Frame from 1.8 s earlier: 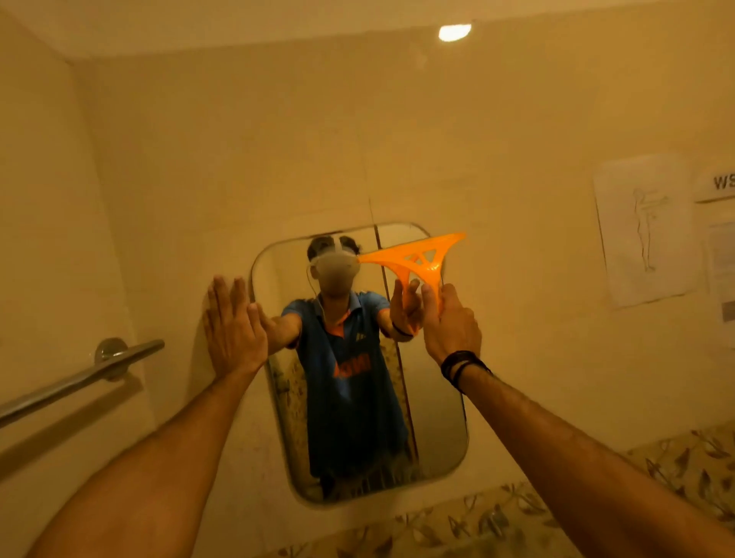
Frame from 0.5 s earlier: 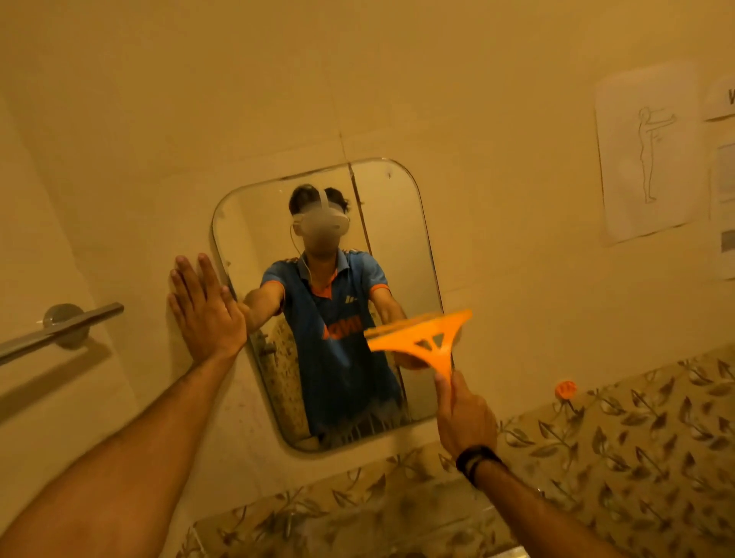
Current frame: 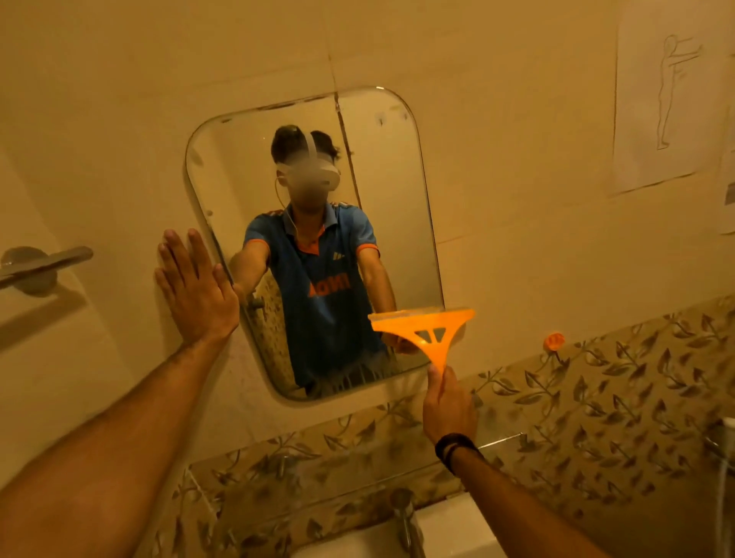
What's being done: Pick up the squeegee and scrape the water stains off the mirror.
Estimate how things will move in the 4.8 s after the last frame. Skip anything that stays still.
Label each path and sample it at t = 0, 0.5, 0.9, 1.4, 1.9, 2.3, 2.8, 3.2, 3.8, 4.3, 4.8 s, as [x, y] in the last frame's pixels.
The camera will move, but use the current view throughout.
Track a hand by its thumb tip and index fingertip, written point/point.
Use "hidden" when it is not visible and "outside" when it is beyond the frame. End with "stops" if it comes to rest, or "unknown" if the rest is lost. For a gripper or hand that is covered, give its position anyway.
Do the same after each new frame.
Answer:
orange squeegee: [434, 342] [443, 359] [415, 386] [323, 391] [412, 387] [413, 387] [319, 401] [412, 378] [474, 377] [451, 339] [469, 383]
left hand: [211, 266]/[182, 235] [213, 266]/[183, 239] [215, 268]/[186, 242] [215, 269]/[187, 244] [213, 273]/[186, 247] [218, 279]/[188, 256] [218, 283]/[188, 260] [216, 287]/[187, 264] [220, 293]/[189, 271] [225, 299]/[193, 275] [235, 321]/[203, 291]
right hand: [435, 367]/[434, 373] [441, 383]/[430, 392] [417, 411]/[410, 417] [345, 402]/[362, 395] [434, 403]/[448, 395] [439, 402]/[455, 400] [346, 407]/[361, 400] [437, 392]/[449, 379] [496, 392]/[513, 391] [465, 365]/[473, 377] [486, 405]/[490, 418]

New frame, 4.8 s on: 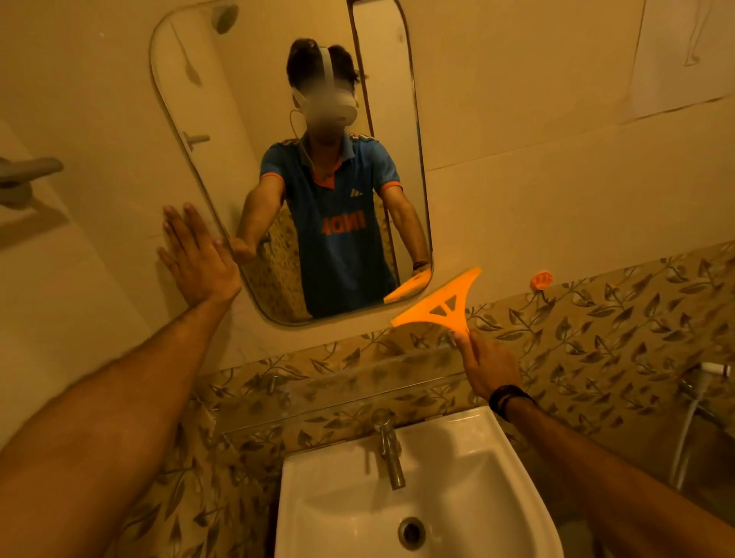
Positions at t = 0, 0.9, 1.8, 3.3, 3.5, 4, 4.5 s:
orange squeegee: [448, 313] [351, 201] [209, 113] [337, 53] [246, 55] [298, 55] [363, 41]
left hand: [217, 245]/[183, 212] [186, 177]/[167, 147] [122, 134]/[89, 97] [158, 131]/[121, 83] [162, 140]/[122, 86] [161, 138]/[123, 87] [173, 144]/[128, 88]
right hand: [461, 333]/[465, 347] [362, 230]/[365, 245] [235, 126]/[253, 105] [364, 60]/[385, 52] [270, 63]/[296, 38] [320, 65]/[355, 60] [386, 38]/[420, 52]

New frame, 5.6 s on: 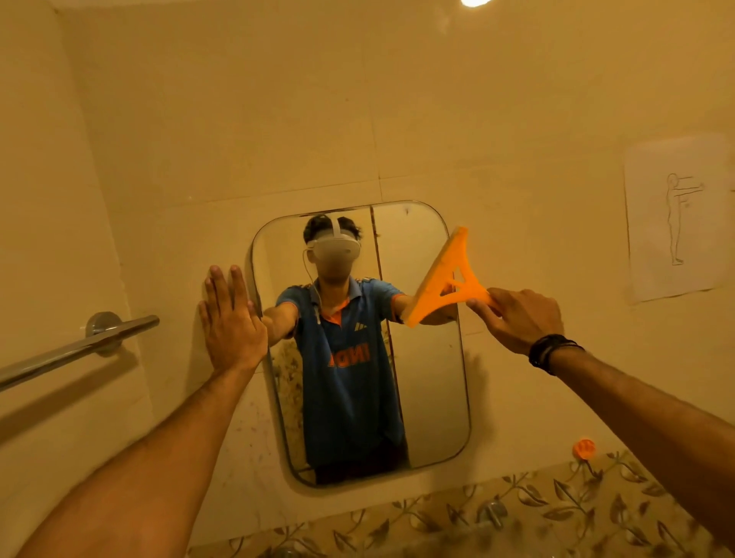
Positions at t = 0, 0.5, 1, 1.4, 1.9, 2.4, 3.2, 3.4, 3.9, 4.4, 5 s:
orange squeegee: [458, 285] [435, 282] [451, 371] [328, 291] [374, 429] [382, 331] [439, 346] [447, 366] [471, 497] [418, 470] [373, 511]
left hand: [249, 305]/[229, 270] [247, 305]/[229, 271] [251, 307]/[231, 273] [249, 307]/[231, 276] [247, 317]/[230, 288] [248, 328]/[231, 299] [249, 333]/[230, 304] [250, 333]/[232, 305] [253, 335]/[233, 305] [256, 345]/[236, 313] [261, 351]/[239, 321]
right hand: [473, 298]/[502, 317] [441, 304]/[454, 330] [460, 391]/[474, 418] [334, 310]/[345, 326] [382, 455]/[383, 463] [387, 352]/[391, 362] [444, 369]/[443, 388] [449, 388]/[448, 405] [476, 519]/[483, 552] [422, 496]/[426, 523] [386, 538]/[398, 551]

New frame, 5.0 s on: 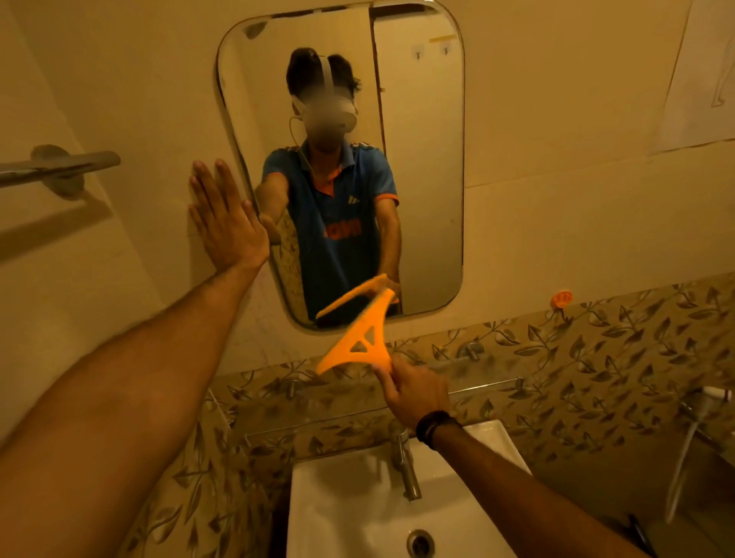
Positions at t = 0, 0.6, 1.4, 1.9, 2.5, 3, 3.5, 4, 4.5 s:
orange squeegee: [367, 346] [406, 340] [430, 300] [476, 327] [384, 325] [452, 317] [461, 253] [438, 167] [520, 241]
left hand: [245, 202]/[215, 167] [241, 206]/[213, 175] [257, 235]/[229, 197] [266, 283]/[247, 241] [272, 316]/[252, 279] [292, 322]/[269, 286] [285, 291]/[259, 255] [270, 198]/[241, 159] [373, 230]/[353, 213]
right hand: [379, 364]/[389, 375] [422, 351]/[432, 347] [444, 315]/[461, 314] [485, 341]/[502, 351] [395, 339]/[416, 344] [461, 333]/[480, 338] [467, 268]/[490, 295] [444, 183]/[457, 227] [541, 253]/[552, 289]

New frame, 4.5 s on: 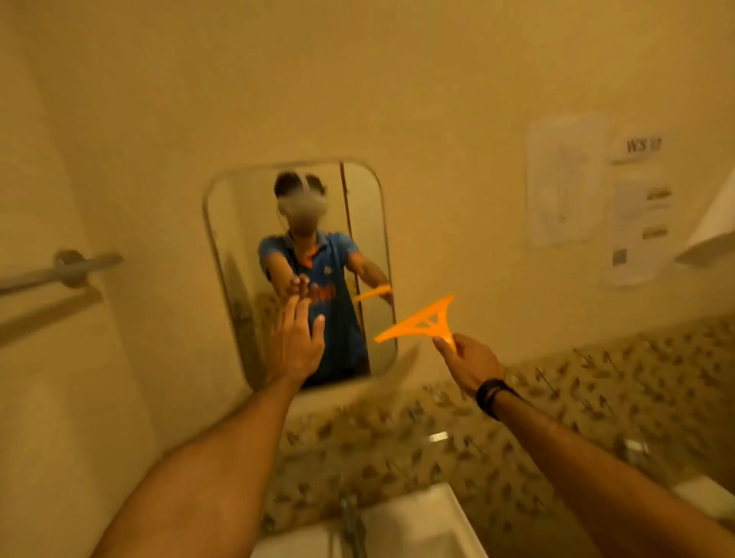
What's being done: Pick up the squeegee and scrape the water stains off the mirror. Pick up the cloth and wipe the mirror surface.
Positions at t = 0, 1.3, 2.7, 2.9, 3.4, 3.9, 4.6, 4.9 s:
orange squeegee: [431, 324] outside outside outside outside outside hidden hidden
checkered cloth: hidden outside outside outside outside [435, 471] [342, 320] [304, 262]
left hand: [321, 317]/[308, 304] outside outside outside [567, 551]/[538, 532] [436, 475]/[431, 446] [334, 324]/[334, 314] [306, 254]/[308, 245]
right hand: [441, 334]/[457, 361] outside outside outside outside/[587, 557] [449, 468]/[441, 442] [351, 322]/[366, 306] [312, 263]/[319, 244]

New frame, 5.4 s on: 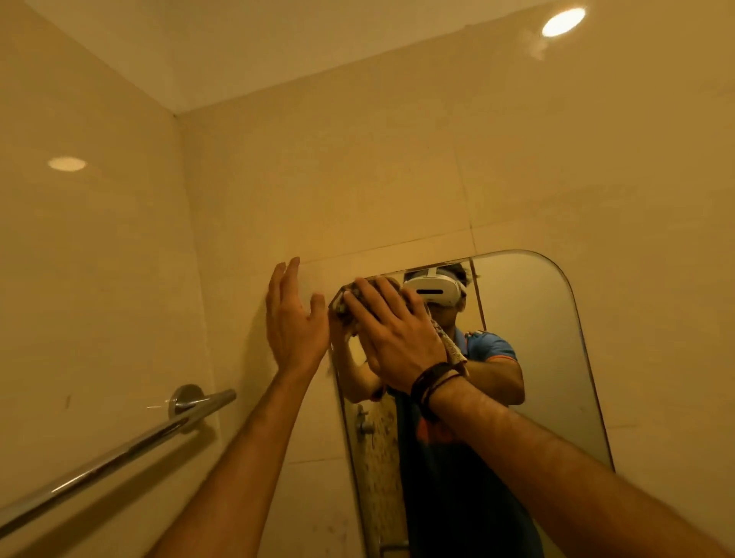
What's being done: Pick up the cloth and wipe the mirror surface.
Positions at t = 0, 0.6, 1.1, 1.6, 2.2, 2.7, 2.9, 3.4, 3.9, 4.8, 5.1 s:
checkered cloth: [373, 313] [342, 290] [347, 356] [338, 364] [339, 350] [330, 336] [330, 346] [376, 447] [389, 478] outside outside
left hand: [315, 291]/[294, 257] [320, 346]/[306, 314] [319, 359]/[303, 326] [315, 358]/[302, 327] [311, 368]/[299, 335] [311, 396]/[296, 363] [310, 396]/[296, 364] [311, 401]/[295, 368] [313, 412]/[298, 379] [320, 455]/[299, 422] [322, 455]/[300, 421]
right hand: [368, 330]/[355, 295] [340, 310]/[329, 275] [353, 383]/[330, 346] [347, 386]/[335, 345] [349, 372]/[335, 331] [344, 361]/[328, 321] [349, 365]/[328, 328] [367, 459]/[339, 423] [376, 484]/[340, 454] outside outside

